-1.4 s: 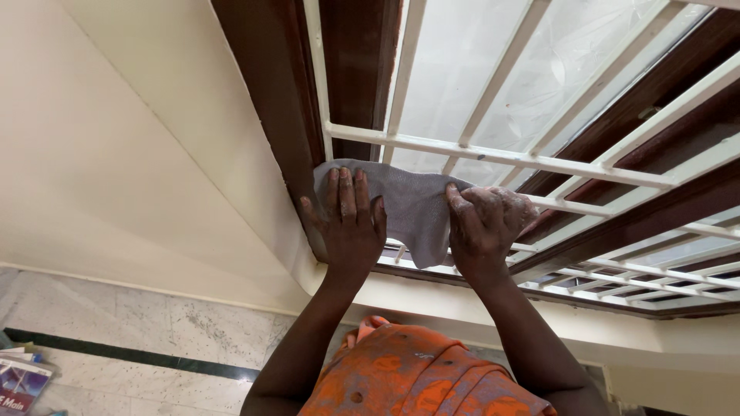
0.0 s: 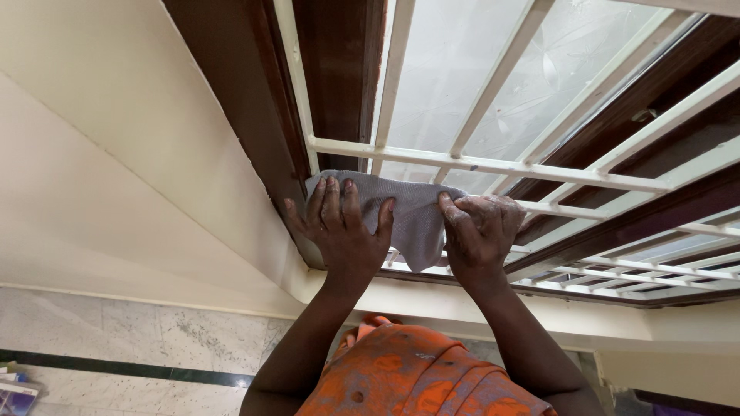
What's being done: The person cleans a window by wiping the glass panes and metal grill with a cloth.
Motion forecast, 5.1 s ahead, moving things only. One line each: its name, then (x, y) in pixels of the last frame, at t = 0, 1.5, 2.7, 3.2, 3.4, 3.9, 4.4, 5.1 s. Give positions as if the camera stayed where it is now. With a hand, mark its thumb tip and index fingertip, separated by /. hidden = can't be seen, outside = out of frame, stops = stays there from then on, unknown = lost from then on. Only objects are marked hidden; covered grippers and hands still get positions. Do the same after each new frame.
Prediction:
grey cleaning cloth: (407, 213) (519, 217) (376, 205) (383, 197) (424, 204) (540, 223) (547, 226) (374, 202)
left hand: (389, 200)/(351, 186) (521, 219)/(490, 191) (383, 209)/(348, 187) (400, 214)/(382, 189) (438, 225)/(425, 201) (538, 248)/(534, 221) (542, 253)/(540, 228) (389, 223)/(376, 202)
right hand: (440, 208)/(442, 199) (547, 214)/(549, 204) (404, 212)/(397, 197) (402, 210)/(396, 193) (443, 212)/(439, 202) (556, 230)/(555, 221) (564, 237)/(568, 224) (390, 211)/(383, 199)

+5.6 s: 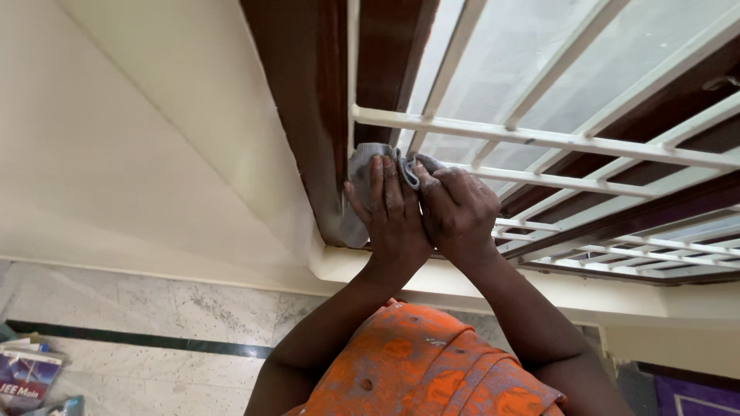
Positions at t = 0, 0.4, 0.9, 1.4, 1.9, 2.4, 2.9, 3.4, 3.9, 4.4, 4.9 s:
grey cleaning cloth: (404, 171) (481, 179) (586, 190) (573, 188) (484, 180) (444, 179) (478, 175) (559, 195) (585, 196) (520, 179) (481, 177)
left hand: (424, 197)/(407, 168) (489, 208)/(481, 177) (578, 225)/(581, 195) (558, 218)/(563, 187) (478, 198)/(472, 171) (416, 176)/(390, 147) (452, 180)/(429, 148) (534, 199)/(526, 162) (544, 200)/(546, 165) (476, 188)/(465, 155) (437, 181)/(422, 148)
right hand: (424, 181)/(418, 167) (500, 186)/(502, 170) (614, 205)/(619, 190) (596, 205)/(606, 190) (520, 196)/(524, 167) (484, 187)/(489, 159) (520, 190)/(533, 158) (596, 201)/(617, 180) (627, 203)/(656, 178) (557, 192)/(578, 168) (506, 193)/(535, 162)

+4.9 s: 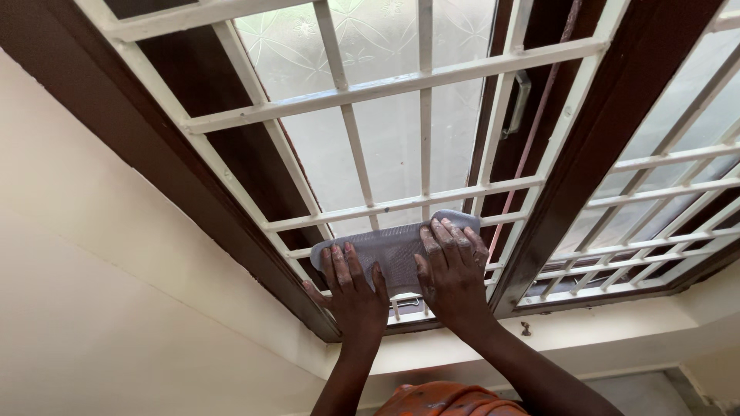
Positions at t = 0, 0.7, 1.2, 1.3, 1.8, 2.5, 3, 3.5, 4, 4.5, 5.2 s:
grey cleaning cloth: (398, 253) (417, 249) (459, 244) (458, 246) (402, 260) (363, 265) (451, 251) (457, 254) (464, 257) (460, 258) (433, 258)
left hand: (374, 265)/(347, 247) (403, 257)/(364, 244) (448, 256)/(418, 237) (444, 257)/(418, 239) (388, 267)/(358, 252) (369, 266)/(322, 258) (454, 265)/(427, 243) (445, 270)/(440, 252) (457, 260)/(454, 251) (473, 261)/(449, 250) (430, 268)/(420, 249)
right hand: (419, 259)/(426, 230) (445, 265)/(441, 235) (486, 254)/(492, 225) (483, 255)/(492, 225) (422, 270)/(424, 243) (392, 273)/(385, 251) (459, 261)/(462, 240) (452, 261)/(457, 244) (455, 260)/(466, 250) (464, 256)/(477, 249) (435, 270)/(442, 244)

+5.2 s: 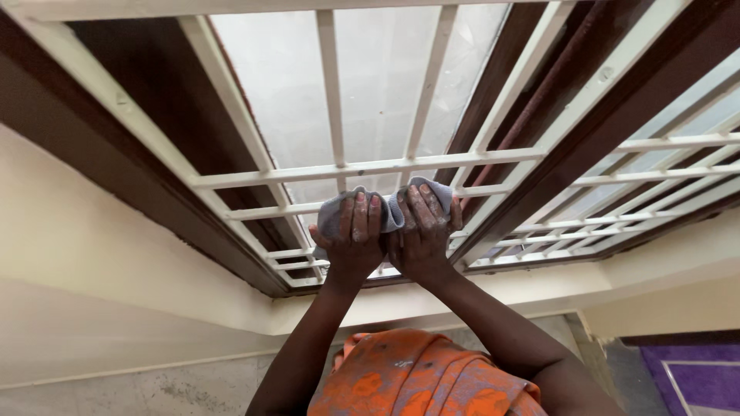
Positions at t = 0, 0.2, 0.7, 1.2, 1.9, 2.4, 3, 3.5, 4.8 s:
grey cleaning cloth: (390, 211) (352, 211) (314, 221) (415, 207) (451, 213) (356, 216) (308, 222) (385, 195) (332, 214)
left hand: (385, 222)/(377, 200) (350, 222)/(334, 199) (321, 220)/(283, 200) (407, 215)/(392, 194) (438, 228)/(438, 201) (358, 225)/(334, 200) (319, 216)/(280, 200) (397, 214)/(374, 191) (346, 213)/(307, 196)
right hand: (391, 224)/(403, 197) (354, 230)/(363, 199) (331, 230)/(331, 203) (421, 221)/(429, 194) (449, 229)/(464, 200) (366, 230)/(369, 202) (330, 225)/(323, 203) (399, 217)/(402, 188) (357, 239)/(360, 212)

